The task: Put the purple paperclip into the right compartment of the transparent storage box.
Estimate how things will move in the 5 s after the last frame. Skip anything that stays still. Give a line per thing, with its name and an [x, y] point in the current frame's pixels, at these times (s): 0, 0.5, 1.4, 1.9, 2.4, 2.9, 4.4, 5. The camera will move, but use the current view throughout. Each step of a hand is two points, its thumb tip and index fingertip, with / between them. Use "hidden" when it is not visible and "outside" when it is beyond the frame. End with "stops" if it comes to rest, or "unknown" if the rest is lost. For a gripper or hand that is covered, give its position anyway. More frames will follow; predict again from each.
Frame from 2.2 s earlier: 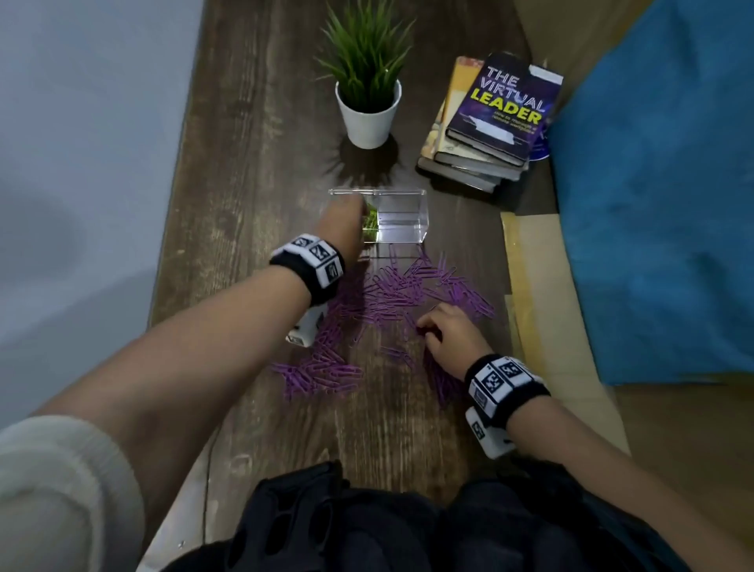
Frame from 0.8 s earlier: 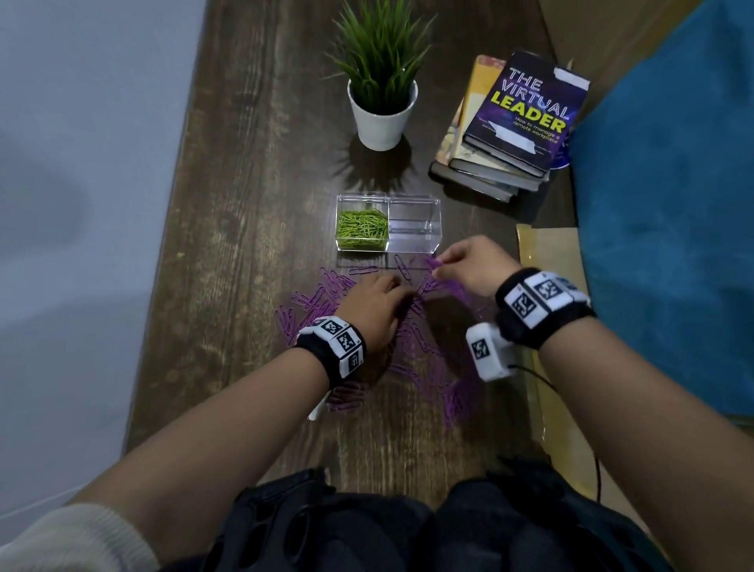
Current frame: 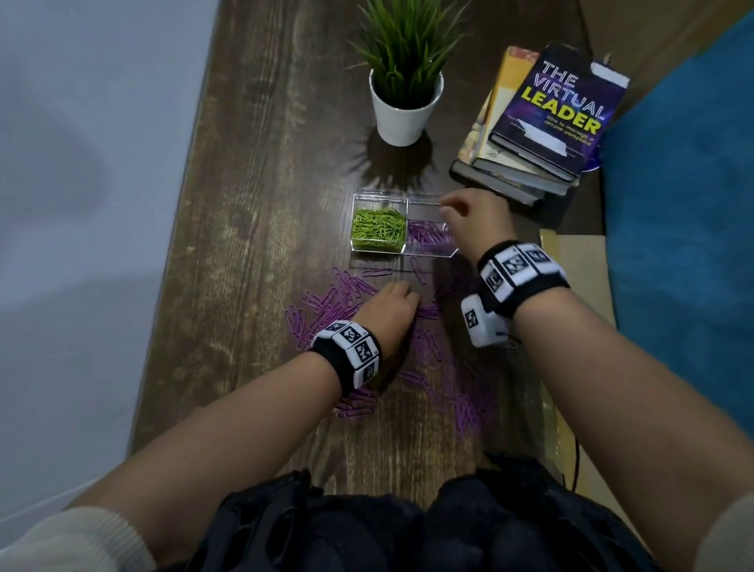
bunch of purple paperclips: hidden [430, 302] [414, 314] [437, 222] hidden hidden hidden hidden
bunch of purple paperclips: hidden hidden hidden hidden hidden hidden [449, 384] [439, 326]
left hand: [402, 319]/[416, 296] [413, 309]/[429, 278] [387, 318]/[394, 302] [383, 308]/[387, 297] [414, 233]/[416, 223] [426, 230]/[428, 216] [433, 385]/[440, 369] [435, 332]/[436, 325]
right hand: [446, 208]/[440, 202] [448, 311]/[437, 285] [428, 317]/[419, 307] [443, 221]/[434, 219] [492, 235]/[478, 227] [499, 360]/[490, 323] [478, 378]/[475, 375] [468, 376]/[468, 370]

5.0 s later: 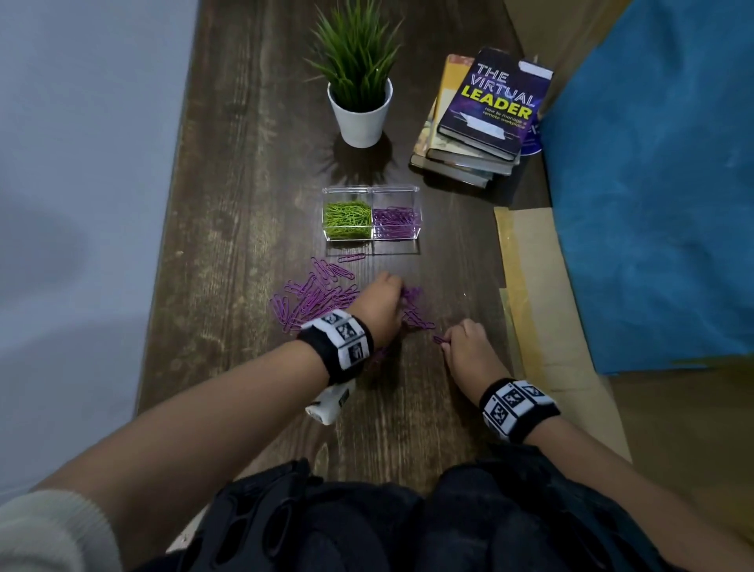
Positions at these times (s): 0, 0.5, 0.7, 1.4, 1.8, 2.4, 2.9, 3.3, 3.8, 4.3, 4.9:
bunch of purple paperclips: [408, 295] [403, 191] [404, 206] hidden hidden hidden hidden hidden hidden hidden hidden
bunch of purple paperclips: hidden hidden hidden hidden [388, 326] [382, 332] [401, 285] [400, 207] hidden hidden hidden
left hand: [404, 300]/[405, 294] [393, 195]/[391, 190] [390, 207]/[394, 198] [405, 299]/[383, 277] [387, 332]/[377, 309] [370, 339]/[367, 320] [359, 325]/[358, 317] [363, 284]/[359, 286] [384, 209]/[379, 211] [390, 271]/[384, 261] [377, 339]/[369, 328]
right hand: [441, 340]/[441, 337] [410, 314]/[409, 310] [424, 255]/[420, 245] [414, 250]/[413, 249] [396, 328]/[387, 301] [389, 335]/[385, 323] [404, 292]/[401, 288] [407, 208]/[408, 209] [428, 222]/[425, 223] [427, 338]/[413, 309] [392, 333]/[391, 319]

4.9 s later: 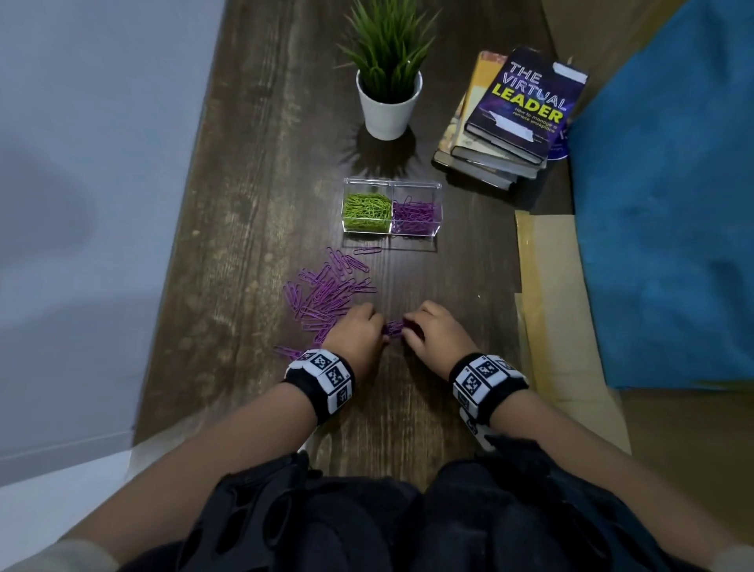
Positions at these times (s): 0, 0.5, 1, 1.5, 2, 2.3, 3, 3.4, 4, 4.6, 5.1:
bunch of purple paperclips: [396, 327] [405, 329] [427, 205] hidden hidden hidden hidden hidden hidden hidden hidden
bunch of purple paperclips: hidden hidden hidden hidden hidden hidden [334, 295] [335, 295] [403, 226] [421, 196] [407, 208]
left hand: [389, 334]/[381, 322] [371, 332]/[375, 316] [363, 323]/[372, 311] [386, 258]/[391, 241] [415, 206]/[419, 194] [391, 226]/[393, 215] [334, 310]/[319, 273] [325, 301]/[323, 286] [338, 299]/[315, 257] [341, 282]/[330, 270] [341, 283]/[329, 274]
right hand: [404, 329]/[404, 315] [413, 327]/[414, 326] [426, 206]/[428, 209] [433, 199]/[434, 197] [372, 336]/[376, 303] [379, 331]/[375, 316] [339, 302]/[346, 257] [348, 295]/[346, 289] [403, 240]/[401, 239] [432, 195]/[441, 201] [412, 212]/[411, 214]

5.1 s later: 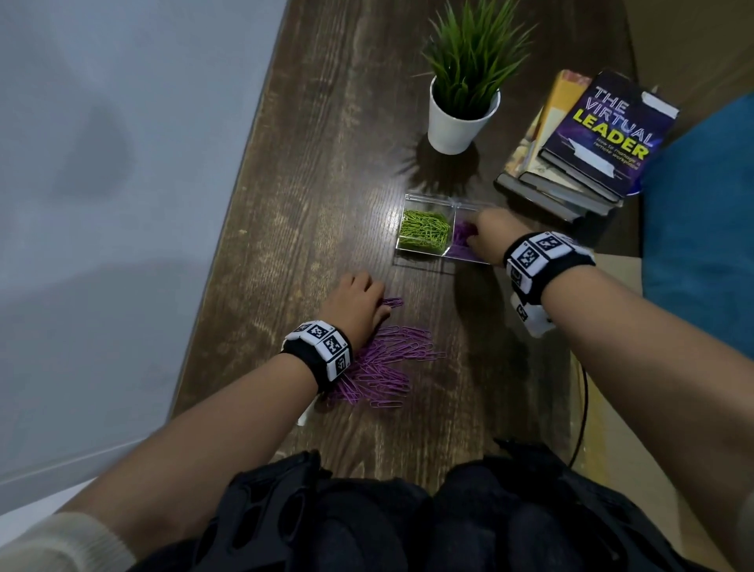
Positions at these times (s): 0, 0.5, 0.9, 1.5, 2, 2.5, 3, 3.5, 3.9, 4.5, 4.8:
bunch of purple paperclips: hidden hidden hidden hidden hidden [371, 334] [379, 332] [491, 241] hidden hidden hidden
left hand: [390, 304]/[377, 292] [387, 310]/[383, 299] [371, 301]/[365, 303] [373, 340]/[368, 326] [379, 323]/[353, 286] [371, 343]/[367, 311] [358, 334]/[352, 326] [370, 312]/[369, 309] [416, 256]/[427, 243] [477, 229]/[478, 216] [440, 262]/[445, 247]
right hand: [473, 238]/[470, 239] [402, 343]/[412, 313] [402, 347]/[404, 337] [460, 276]/[459, 284] [461, 227]/[468, 218] [376, 350]/[374, 304] [405, 335]/[400, 328] [497, 250]/[494, 252] [494, 228]/[487, 222] [493, 282]/[485, 278] [431, 340]/[431, 311]

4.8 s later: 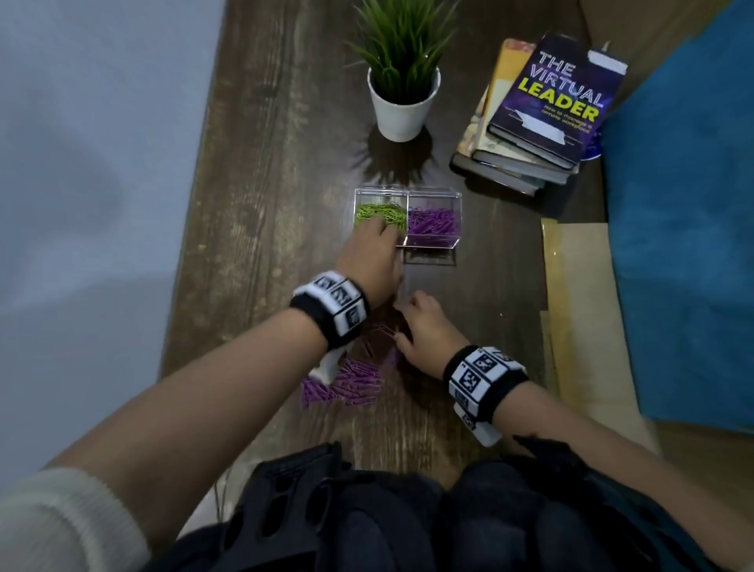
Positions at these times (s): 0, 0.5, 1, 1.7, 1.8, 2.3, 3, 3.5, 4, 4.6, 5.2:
bunch of purple paperclips: hidden [349, 370] [363, 354] [433, 216] [426, 220] hidden hidden hidden hidden hidden hidden
left hand: [395, 253]/[399, 238] [349, 395]/[340, 344] [341, 360]/[335, 351] [347, 343]/[346, 322] [347, 344]/[347, 324] [374, 358]/[373, 318] [370, 351]/[366, 340] [329, 351]/[334, 347] [340, 362]/[335, 347] [289, 348]/[305, 347] [317, 353]/[313, 343]
right hand: [397, 332]/[396, 303] [354, 385]/[354, 344] [378, 352]/[374, 344] [448, 219]/[448, 217] [439, 223]/[443, 221] [425, 255]/[418, 239] [396, 367]/[399, 366] [403, 376]/[405, 374] [399, 367]/[404, 354] [392, 345]/[393, 332] [366, 331]/[361, 333]

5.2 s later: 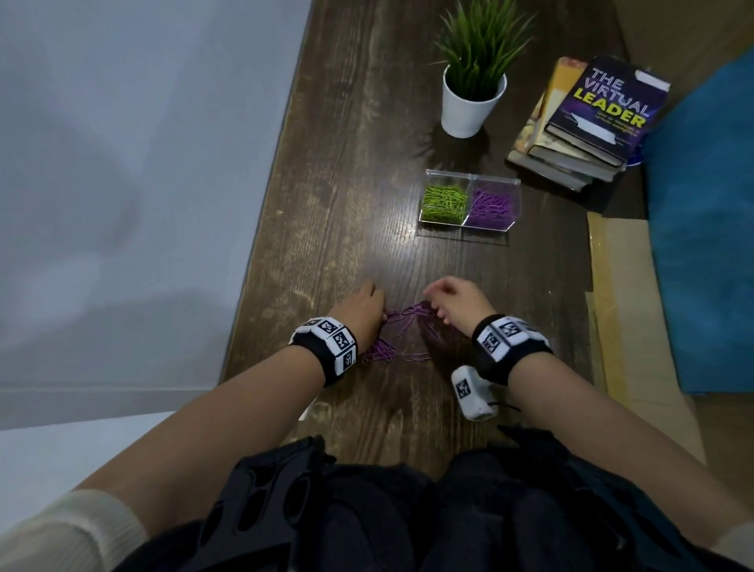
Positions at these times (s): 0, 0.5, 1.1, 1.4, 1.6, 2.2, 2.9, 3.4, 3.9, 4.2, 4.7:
bunch of purple paperclips: [392, 316] [406, 245] hidden hidden hidden hidden hidden hidden hidden hidden hidden
left hand: [382, 311]/[377, 302] [402, 246]/[410, 249] [497, 191]/[502, 182] [498, 199]/[507, 186] [452, 188]/[464, 178] [429, 322]/[401, 300] [419, 330]/[415, 311] [351, 297]/[359, 293] [375, 348]/[362, 334] [366, 339]/[360, 340] [347, 313]/[357, 312]
right hand: [430, 292]/[425, 294] [434, 305]/[433, 303] [530, 217]/[524, 221] [524, 182]/[517, 186] [496, 189]/[489, 191] [461, 304]/[473, 313] [461, 324]/[453, 321] [414, 362]/[416, 354] [427, 335]/[420, 335] [414, 345]/[411, 334] [420, 331]/[411, 327]

